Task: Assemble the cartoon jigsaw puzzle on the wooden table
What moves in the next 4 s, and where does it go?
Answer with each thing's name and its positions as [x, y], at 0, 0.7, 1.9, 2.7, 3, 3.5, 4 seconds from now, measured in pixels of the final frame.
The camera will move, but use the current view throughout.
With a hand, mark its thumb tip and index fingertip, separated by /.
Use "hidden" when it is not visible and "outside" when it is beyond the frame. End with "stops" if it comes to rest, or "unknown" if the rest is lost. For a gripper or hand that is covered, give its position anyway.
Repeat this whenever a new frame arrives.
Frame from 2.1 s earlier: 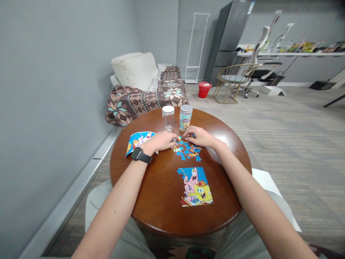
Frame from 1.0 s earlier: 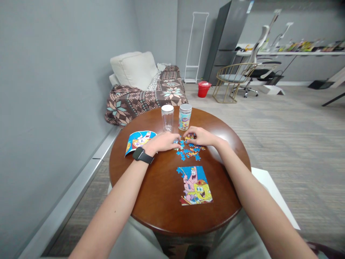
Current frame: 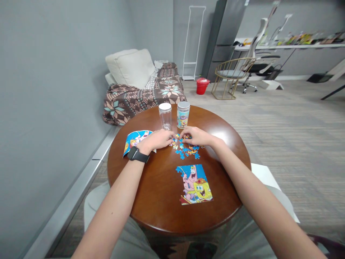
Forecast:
blue jigsaw piece: hidden hidden [182, 140] [181, 140] [182, 141] [181, 138] [181, 130]
left hand: [172, 140]/[175, 140] [174, 141]/[174, 142] [176, 142]/[177, 141] [179, 142]/[177, 140] [179, 143]/[178, 141] [181, 140]/[179, 140] [182, 130]/[176, 132]
right hand: [183, 141]/[180, 139] [184, 142]/[184, 139] [184, 141]/[183, 139] [184, 142]/[182, 139] [185, 142]/[184, 139] [184, 140]/[183, 139] [180, 134]/[178, 129]

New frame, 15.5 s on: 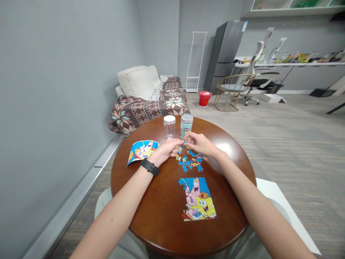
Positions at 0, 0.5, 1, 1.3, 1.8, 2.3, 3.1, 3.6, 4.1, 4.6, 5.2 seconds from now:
left hand: [186, 142]/[181, 144] [186, 142]/[179, 144] [187, 144]/[182, 145] [187, 145]/[184, 146] [185, 142]/[177, 144] [185, 143]/[178, 145] [186, 143]/[179, 145] [187, 142]/[178, 145] [187, 144]/[178, 145] [182, 147]/[182, 150] [175, 154]/[176, 157]
right hand: [184, 145]/[185, 143] [184, 145]/[186, 143] [188, 145]/[187, 144] [187, 146]/[187, 145] [185, 145]/[185, 141] [184, 147]/[187, 143] [184, 146]/[184, 142] [183, 148]/[187, 144] [186, 146]/[186, 146] [184, 148]/[186, 150] [188, 143]/[189, 147]

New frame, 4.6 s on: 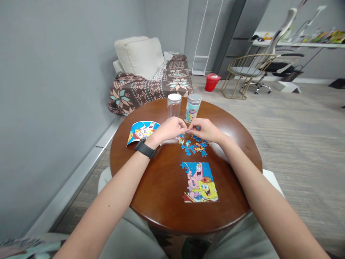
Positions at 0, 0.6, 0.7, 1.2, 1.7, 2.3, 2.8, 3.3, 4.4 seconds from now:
left hand: [186, 131]/[185, 134] [178, 138]/[178, 141] [177, 140]/[177, 143] [178, 137]/[174, 141] [181, 139]/[177, 140] [182, 141]/[177, 141] [183, 141]/[177, 141] [183, 141]/[177, 142] [187, 146]/[186, 147]
right hand: [188, 132]/[189, 134] [193, 127]/[193, 131] [194, 127]/[193, 131] [203, 124]/[204, 129] [197, 141]/[198, 139] [196, 148]/[196, 144] [203, 135]/[204, 137] [207, 143]/[203, 140] [193, 146]/[194, 143]

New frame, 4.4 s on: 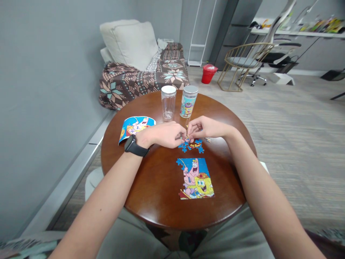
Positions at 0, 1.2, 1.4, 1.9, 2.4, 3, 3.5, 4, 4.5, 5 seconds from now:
pink patterned jigsaw piece: [187, 140] [187, 130] [187, 130] [188, 122] [177, 175] [181, 175] stops
left hand: [183, 142]/[181, 143] [184, 134]/[178, 137] [183, 133]/[180, 136] [188, 125]/[186, 127] [183, 176]/[180, 178] [186, 176]/[181, 177] [180, 176]/[180, 177] [180, 196]/[186, 181] [171, 184]/[177, 177] [179, 120]/[177, 123]
right hand: [189, 141]/[190, 138] [189, 132]/[190, 127] [190, 133]/[195, 129] [186, 135]/[189, 126] [187, 130]/[187, 126] [188, 130]/[186, 127] [188, 131]/[185, 128] [188, 131]/[186, 128] [189, 127]/[187, 127] [200, 114]/[198, 122]

